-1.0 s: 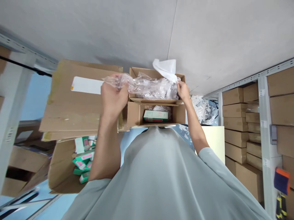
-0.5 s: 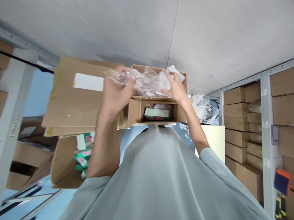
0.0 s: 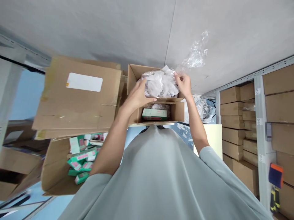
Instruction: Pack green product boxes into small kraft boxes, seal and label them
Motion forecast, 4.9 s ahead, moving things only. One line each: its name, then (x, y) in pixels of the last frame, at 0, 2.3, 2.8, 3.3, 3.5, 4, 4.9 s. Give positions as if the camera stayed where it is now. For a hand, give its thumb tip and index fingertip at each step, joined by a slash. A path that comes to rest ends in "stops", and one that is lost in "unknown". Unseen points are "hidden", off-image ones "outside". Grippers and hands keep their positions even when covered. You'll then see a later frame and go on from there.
small kraft cardboard box: (155, 112) (155, 112) (155, 112) (155, 112) (155, 112) (154, 111) (216, 159)
long strip of clear plastic wrap: (193, 57) (119, 69) stops
crumpled wad of plastic and paper filler: hidden (156, 109) (158, 112) (157, 112) (158, 111) (157, 111) (192, 144)
left hand: (155, 98)/(146, 77) (134, 103)/(142, 101) (145, 118)/(152, 114) unknown
right hand: (171, 71)/(172, 76) (174, 111)/(168, 108) (167, 114)/(167, 113) (163, 114)/(162, 113) (167, 114)/(165, 108) (173, 113)/(178, 102) (205, 159)/(208, 153)

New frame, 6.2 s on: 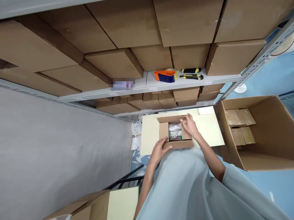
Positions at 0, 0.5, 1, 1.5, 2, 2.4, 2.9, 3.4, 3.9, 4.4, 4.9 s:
small kraft cardboard box: (175, 132) (175, 130) (179, 125) stops
orange and blue tape dispenser: (165, 76) (165, 76) (165, 76) (165, 76) (165, 76) (165, 76) (165, 76) (165, 76) (165, 76) (162, 74) (172, 113)
left hand: (170, 147)/(168, 137) (164, 134)/(164, 130) (169, 128)/(167, 125) (172, 123)/(171, 125) (175, 124)/(170, 125) (175, 123)/(170, 125) (175, 124)/(171, 125) (180, 125)/(172, 120) (166, 96)/(166, 97) (163, 95)/(164, 95) (170, 125)/(170, 124)
right hand: (182, 120)/(183, 117) (186, 133)/(186, 130) (189, 124)/(189, 121) (186, 120)/(188, 121) (185, 121)/(188, 121) (186, 121)/(188, 121) (186, 120)/(188, 121) (186, 121)/(188, 121) (166, 87)/(168, 78) (168, 80)/(167, 75) (171, 123)/(171, 116)

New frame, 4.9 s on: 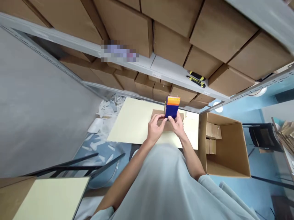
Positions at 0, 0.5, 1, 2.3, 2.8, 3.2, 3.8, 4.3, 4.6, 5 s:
small kraft cardboard box: (166, 121) (166, 121) (166, 121) (166, 121) (166, 121) (165, 120) (167, 121) (154, 124) stops
orange and blue tape dispenser: (172, 107) (169, 127) (165, 135) (175, 116) (173, 118) (173, 119) (176, 119) (186, 124) stops
left hand: (166, 118)/(165, 116) (156, 128)/(156, 120) (162, 129)/(162, 131) (147, 115)/(145, 119) (146, 117)/(145, 120) (151, 120)/(146, 119) (163, 133)/(164, 113) (149, 136)/(149, 115) stops
right hand: (169, 116)/(169, 110) (166, 136)/(163, 132) (166, 147)/(168, 143) (175, 118)/(184, 119) (173, 119)/(181, 120) (173, 120)/(180, 121) (172, 121)/(181, 121) (183, 126)/(191, 127) (181, 127)/(189, 127) (183, 128)/(189, 128)

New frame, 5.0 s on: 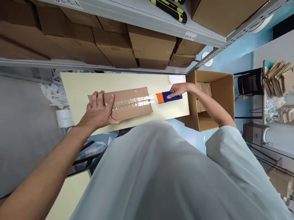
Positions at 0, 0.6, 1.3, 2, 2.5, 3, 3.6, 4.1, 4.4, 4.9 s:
small kraft cardboard box: (124, 105) (125, 105) (120, 111) (124, 107) (122, 105) (123, 104) (125, 104) (125, 100) (131, 96) (134, 99)
orange and blue tape dispenser: (169, 97) (160, 100) (120, 5) outside outside stops
left hand: (127, 119)/(112, 95) (128, 120)/(112, 95) (151, 74)/(129, 22) (115, 93)/(86, 79) (112, 105)/(93, 105) (107, 107)/(101, 106) (106, 107)/(103, 108) (99, 110)/(95, 105) (113, 118)/(112, 117) (119, 122)/(117, 118)
right hand: (166, 101)/(174, 98) (158, 102)/(164, 98) (131, 23)/(128, 13) (122, 11)/outside (138, 102)/(147, 92) (146, 95)/(148, 89) (145, 94)/(147, 90) (151, 96)/(148, 95) (157, 104)/(154, 104) (157, 110)/(154, 110)

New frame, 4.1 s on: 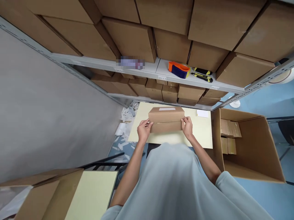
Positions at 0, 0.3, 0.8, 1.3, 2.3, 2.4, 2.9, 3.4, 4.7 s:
small kraft cardboard box: (166, 120) (170, 119) (170, 122) (160, 120) (159, 120) stops
orange and blue tape dispenser: (179, 70) (179, 70) (179, 70) (179, 70) (174, 76) (175, 91) (186, 130) (193, 134) (190, 130)
left hand: (152, 123)/(151, 120) (155, 131)/(155, 131) (156, 136)/(156, 133) (144, 124)/(136, 116) (158, 119)/(159, 113) (163, 121)/(164, 116) (183, 138)/(180, 134) (187, 139)/(187, 136) (166, 132)/(166, 133)
right hand: (182, 120)/(180, 119) (185, 128)/(183, 127) (184, 134)/(181, 134) (183, 105)/(183, 101) (174, 84)/(177, 77) (173, 97)/(176, 92) (187, 136)/(187, 131) (196, 141)/(194, 135) (193, 134)/(191, 129)

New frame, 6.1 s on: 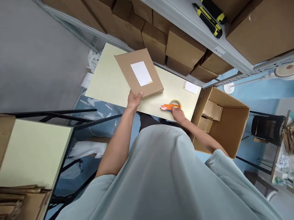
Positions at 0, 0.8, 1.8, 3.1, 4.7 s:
small kraft cardboard box: (139, 74) (143, 80) (139, 89) (130, 90) (149, 92)
orange and blue tape dispenser: (171, 106) (170, 100) (161, 111) (166, 108) (172, 99)
left hand: (144, 90)/(138, 87) (135, 90)/(126, 74) (163, 95)/(167, 93) (153, 87)/(147, 80) (160, 108)/(161, 96)
right hand: (176, 112)/(173, 110) (175, 105)/(172, 100) (166, 114)/(163, 111) (170, 112)/(166, 107) (171, 102)/(171, 100)

